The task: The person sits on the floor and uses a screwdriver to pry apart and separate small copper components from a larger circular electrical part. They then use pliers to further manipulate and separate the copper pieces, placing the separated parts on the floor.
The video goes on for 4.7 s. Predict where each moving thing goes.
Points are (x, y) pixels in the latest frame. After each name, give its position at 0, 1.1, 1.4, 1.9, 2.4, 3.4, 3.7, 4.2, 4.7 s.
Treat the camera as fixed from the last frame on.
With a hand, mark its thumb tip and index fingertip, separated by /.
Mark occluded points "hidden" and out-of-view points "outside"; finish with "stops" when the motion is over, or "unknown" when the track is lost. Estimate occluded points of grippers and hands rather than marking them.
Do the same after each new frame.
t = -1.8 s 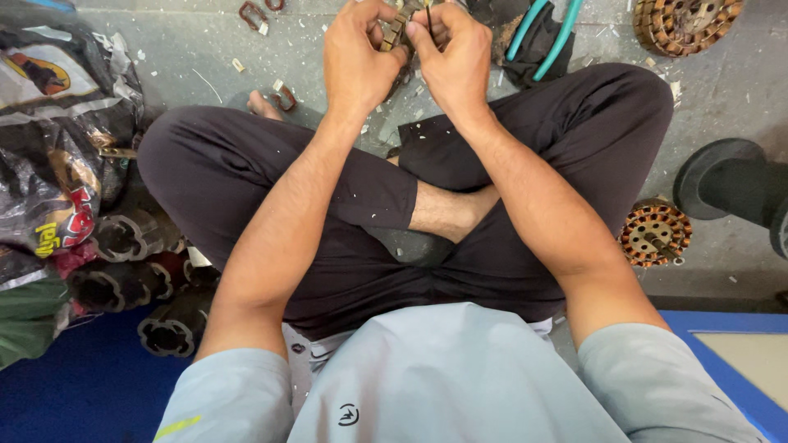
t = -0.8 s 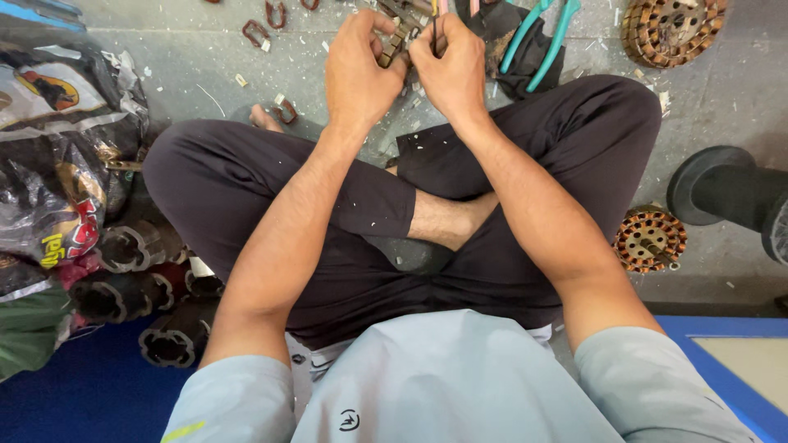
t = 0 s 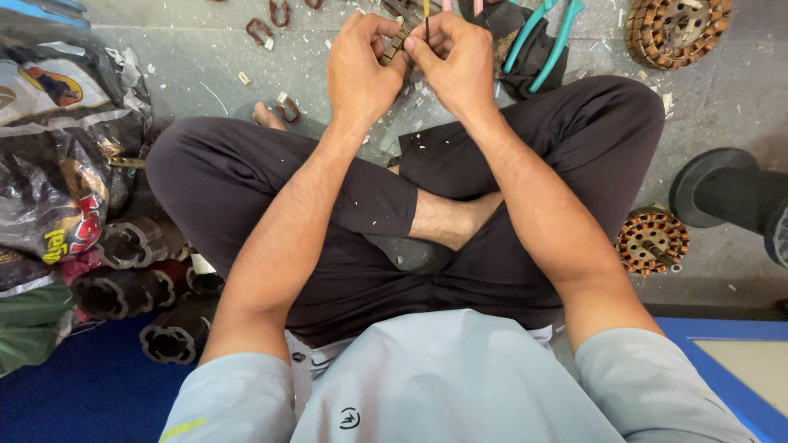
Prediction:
round slotted metal stator core: (396, 55) (387, 68) (392, 62) (389, 72) (393, 45) (390, 49) (390, 49) (392, 50) (386, 53)
green-handled screwdriver: (426, 10) (435, 8) (424, 8) (449, 7) (432, 7) (435, 4) (435, 5) (437, 0) (416, 3)
left hand: (404, 52)/(393, 35) (390, 51)/(371, 30) (399, 57)/(387, 36) (392, 61)/(379, 33) (394, 54)/(388, 18) (391, 51)/(381, 10) (391, 67)/(393, 23) (392, 64)/(388, 29) (381, 49)/(376, 25)
right hand: (410, 37)/(417, 39) (418, 44)/(424, 38) (406, 43)/(414, 41) (419, 49)/(432, 41) (410, 30)/(413, 22) (412, 36)/(420, 24) (411, 28)/(419, 30) (412, 37)/(419, 42) (399, 43)/(411, 40)

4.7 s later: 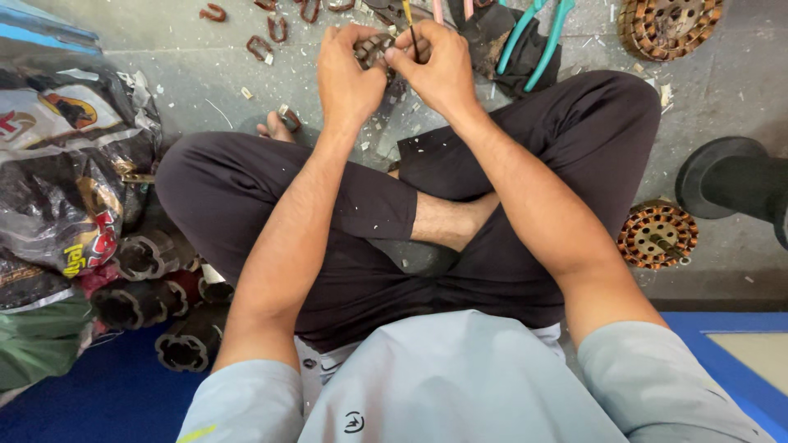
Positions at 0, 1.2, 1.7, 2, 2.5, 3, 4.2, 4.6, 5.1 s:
green-handled screwdriver: (408, 14) (402, 23) (402, 17) (399, 22) (406, 11) (414, 11) (397, 17) (407, 13) (377, 32)
left hand: (376, 60)/(371, 37) (370, 37)/(371, 28) (356, 33)/(359, 19) (368, 36)/(355, 15) (374, 24)/(361, 18) (362, 27)/(365, 19) (368, 29)/(369, 16) (385, 35)/(378, 18) (380, 39)/(375, 26)
right hand: (393, 53)/(405, 48) (386, 62)/(396, 62) (383, 66)/(397, 50) (380, 61)/(393, 53) (401, 50)/(414, 51) (405, 55)/(415, 35) (393, 48)/(406, 37) (404, 44)/(417, 31) (390, 50)/(401, 43)

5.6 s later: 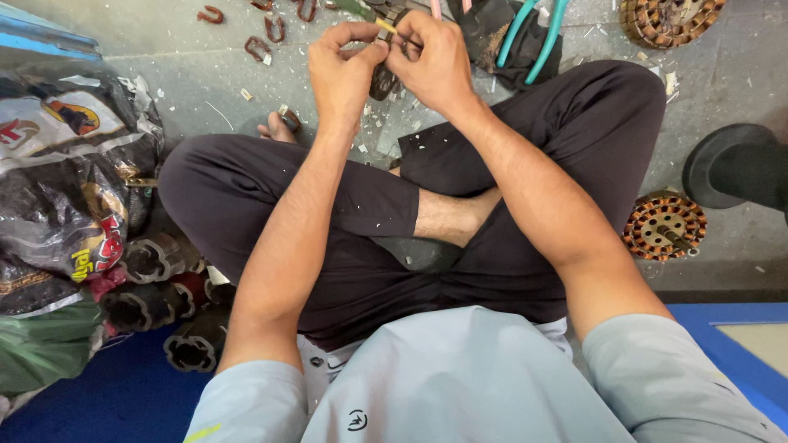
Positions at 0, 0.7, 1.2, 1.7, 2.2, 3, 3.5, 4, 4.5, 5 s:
green-handled screwdriver: (380, 22) (376, 26) (380, 22) (397, 13) (372, 30) (380, 25) (372, 29) (374, 28) (396, 16) (368, 38)
left hand: (379, 42)/(374, 28) (352, 55)/(342, 18) (367, 30)/(340, 10) (369, 29)/(357, 23) (365, 58)/(341, 11) (366, 37)/(337, 9) (368, 32)/(353, 19) (373, 32)/(364, 29) (358, 22)/(350, 21) (371, 35)/(366, 32)
right hand: (391, 45)/(404, 43) (382, 60)/(389, 38) (381, 45)/(388, 30) (406, 32)/(414, 29) (377, 55)/(383, 39) (395, 48)/(409, 46) (381, 52)/(394, 39) (388, 43)/(399, 44) (405, 51)/(411, 41) (381, 66)/(387, 49)

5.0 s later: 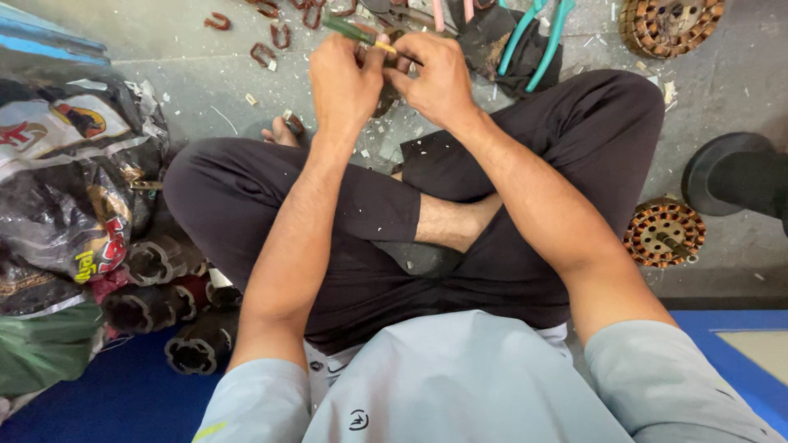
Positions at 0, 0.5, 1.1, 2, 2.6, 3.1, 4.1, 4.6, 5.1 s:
round slotted metal stator core: (387, 74) (387, 71) (384, 61) (385, 64) (389, 58) (389, 58) (390, 58) (390, 58) (382, 83)
green-handled screwdriver: (376, 43) (378, 42) (442, 7) (408, 22) (382, 34) (376, 42) (389, 29) (390, 32) (379, 52)
left hand: (379, 40)/(374, 37) (382, 38)/(371, 43) (362, 30)/(358, 18) (367, 33)/(365, 18) (372, 37)/(369, 32) (373, 42)/(371, 26) (375, 35)/(370, 28) (383, 45)/(374, 26) (372, 74)/(354, 31)
right hand: (388, 70)/(395, 54) (393, 60)/(403, 59) (434, 28)/(442, 21) outside/(486, 7) (393, 55)/(396, 33) (390, 57)/(400, 53) (408, 57)/(416, 43) (414, 50)/(423, 41) (386, 75)/(392, 62)

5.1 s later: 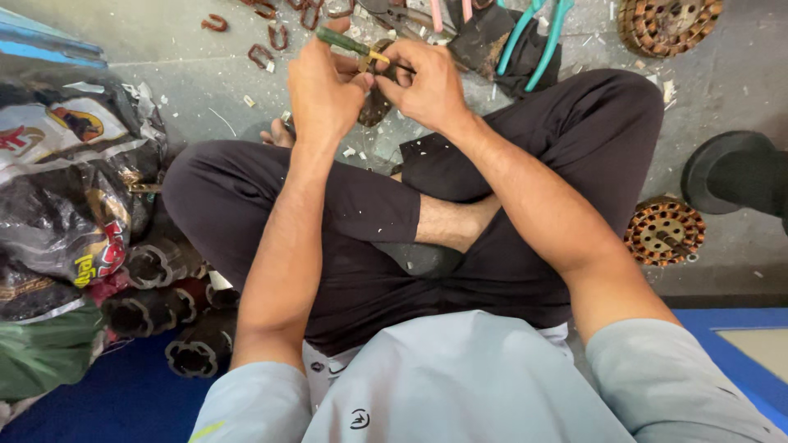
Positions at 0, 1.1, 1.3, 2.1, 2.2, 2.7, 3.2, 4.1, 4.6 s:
round slotted metal stator core: (376, 84) (377, 69) (377, 69) (369, 51) (375, 30) (312, 48) (281, 40) (374, 70) (348, 51)
green-handled screwdriver: (371, 53) (368, 50) (370, 47) outside outside outside stops
dark cloth rag: (508, 48) (508, 48) (508, 48) (508, 48) (508, 48) (438, 39) outside outside (335, 33)
left hand: (366, 76)/(347, 33) (368, 40)/(356, 26) (368, 41)/(356, 23) (343, 35)/(325, 7) (332, 24)/outside outside outside (315, 17)/outside (327, 38)/outside

